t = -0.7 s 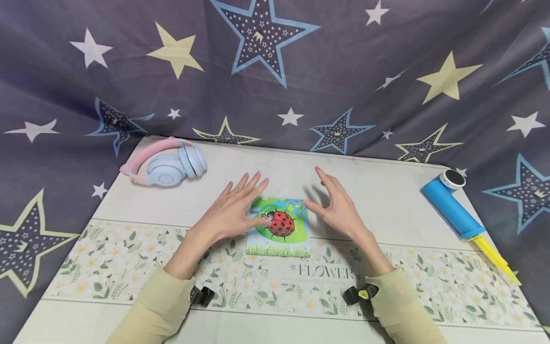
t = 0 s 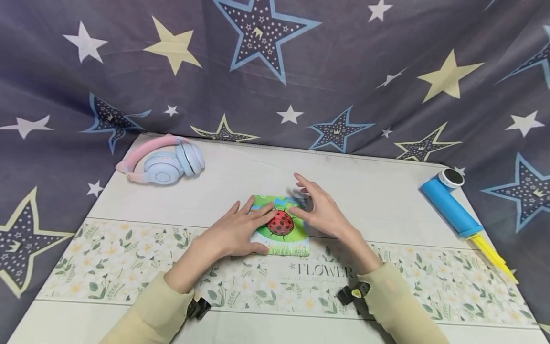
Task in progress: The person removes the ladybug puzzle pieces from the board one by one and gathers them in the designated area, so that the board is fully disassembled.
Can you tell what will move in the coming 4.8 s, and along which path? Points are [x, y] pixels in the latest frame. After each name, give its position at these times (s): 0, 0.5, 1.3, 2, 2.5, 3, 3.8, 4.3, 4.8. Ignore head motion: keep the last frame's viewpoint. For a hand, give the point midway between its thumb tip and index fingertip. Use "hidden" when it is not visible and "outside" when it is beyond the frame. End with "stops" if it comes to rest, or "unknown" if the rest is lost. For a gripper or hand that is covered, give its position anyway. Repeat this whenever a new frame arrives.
left hand: [268, 229] [263, 239] stops
right hand: [285, 191] [262, 197] [258, 202] stops

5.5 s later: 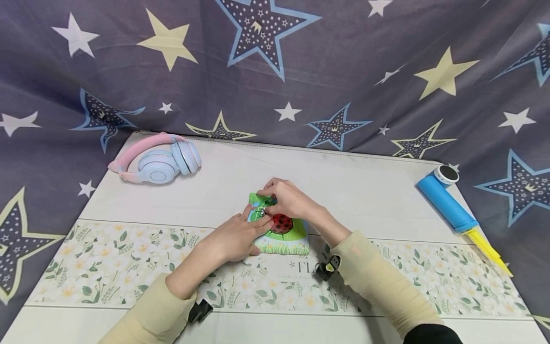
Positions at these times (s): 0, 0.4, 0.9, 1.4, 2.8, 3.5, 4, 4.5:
green jigsaw corner piece with ladybug eyes: [261, 201] [265, 199] [285, 193] [308, 189] [326, 197] stops
right hand: [256, 201] [261, 195] [283, 190] [306, 187] [323, 195] [323, 195] [309, 192] [280, 199]

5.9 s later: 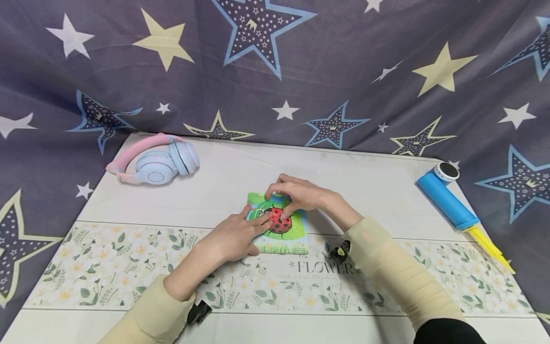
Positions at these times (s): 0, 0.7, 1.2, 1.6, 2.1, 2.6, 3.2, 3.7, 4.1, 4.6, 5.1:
jigsaw edge piece with red ladybug shell: [276, 202] [276, 202] [277, 202] [277, 202] [278, 202] [280, 201] [293, 197] [321, 189] [341, 188] [350, 189] [350, 193]
right hand: [268, 210] [269, 210] [269, 209] [269, 207] [269, 205] [272, 201] [292, 197] [317, 188] [336, 187] [347, 187] [346, 192]

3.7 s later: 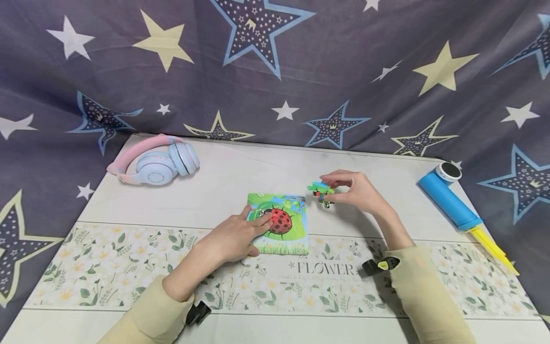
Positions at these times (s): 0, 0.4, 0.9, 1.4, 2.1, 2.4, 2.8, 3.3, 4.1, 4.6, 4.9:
jigsaw edge piece with red ladybug shell: [321, 189] [342, 188] [351, 189] [351, 193] stops
right hand: [317, 188] [337, 187] [347, 188] [347, 192] [344, 195] [344, 195] [345, 195] [346, 190] [347, 184] [324, 183] [302, 190]

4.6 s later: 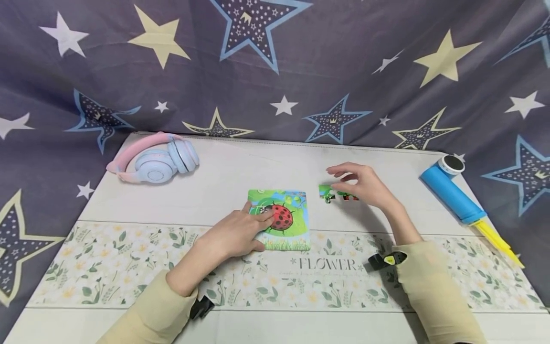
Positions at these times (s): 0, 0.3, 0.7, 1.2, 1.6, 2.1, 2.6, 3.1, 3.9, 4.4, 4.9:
right hand: [324, 178] [302, 186] [287, 197] [282, 209] [284, 211] [284, 212] [284, 212] [283, 211] [283, 205] [285, 202] [286, 200]

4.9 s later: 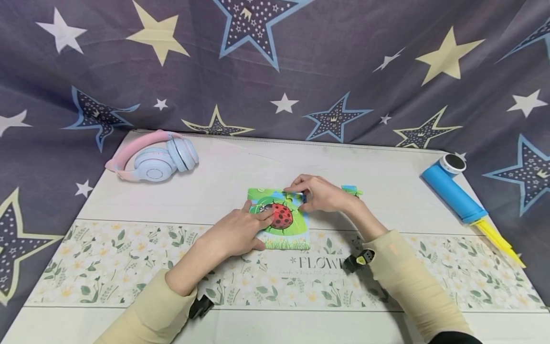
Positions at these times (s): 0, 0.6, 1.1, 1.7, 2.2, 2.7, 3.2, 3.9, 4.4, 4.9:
blue and green jigsaw corner piece: [296, 199] [296, 197] [306, 195] [340, 190] [366, 189] [374, 192] stops
right hand: [286, 199] [287, 197] [301, 192] [336, 186] [361, 185] [370, 187] [370, 191] [370, 192] [372, 180] [355, 169]

